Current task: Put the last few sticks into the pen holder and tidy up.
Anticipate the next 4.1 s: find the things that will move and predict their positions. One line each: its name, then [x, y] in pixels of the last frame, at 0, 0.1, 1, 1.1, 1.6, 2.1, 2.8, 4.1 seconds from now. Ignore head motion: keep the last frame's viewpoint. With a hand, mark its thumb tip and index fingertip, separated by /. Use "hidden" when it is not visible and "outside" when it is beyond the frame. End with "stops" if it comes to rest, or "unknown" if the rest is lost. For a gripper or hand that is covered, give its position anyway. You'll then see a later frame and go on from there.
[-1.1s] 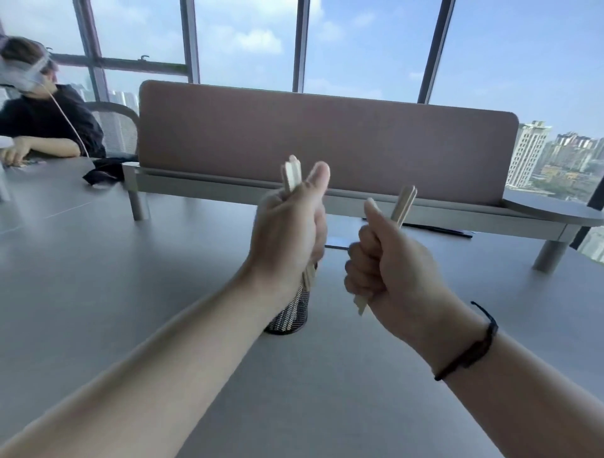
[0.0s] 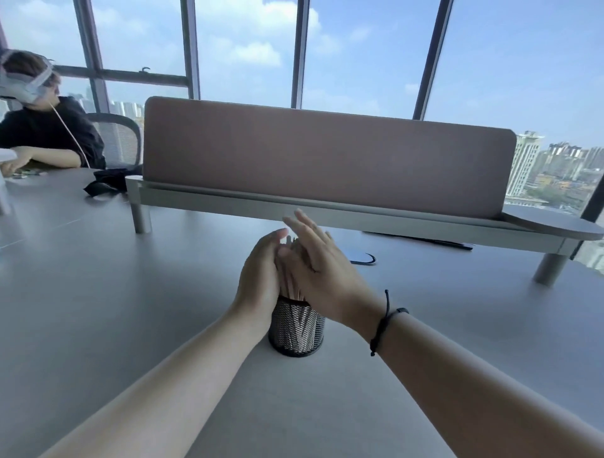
black mesh pen holder with white label: [296, 324] [296, 324] [420, 321] [417, 328] [414, 341] [426, 319] [425, 260] [432, 264]
left hand: [290, 237]/[314, 252] [286, 244]/[326, 259] [416, 333]/[398, 282] [402, 336]/[393, 295] [377, 359]/[374, 313] [393, 337]/[395, 303] [409, 269]/[401, 259] [450, 369]/[442, 344]
right hand: [285, 247]/[286, 217] [300, 260]/[324, 216] [369, 343]/[399, 303] [378, 357]/[392, 299] [399, 372]/[403, 301] [400, 354]/[403, 296] [408, 284]/[410, 260] [448, 338]/[446, 313]

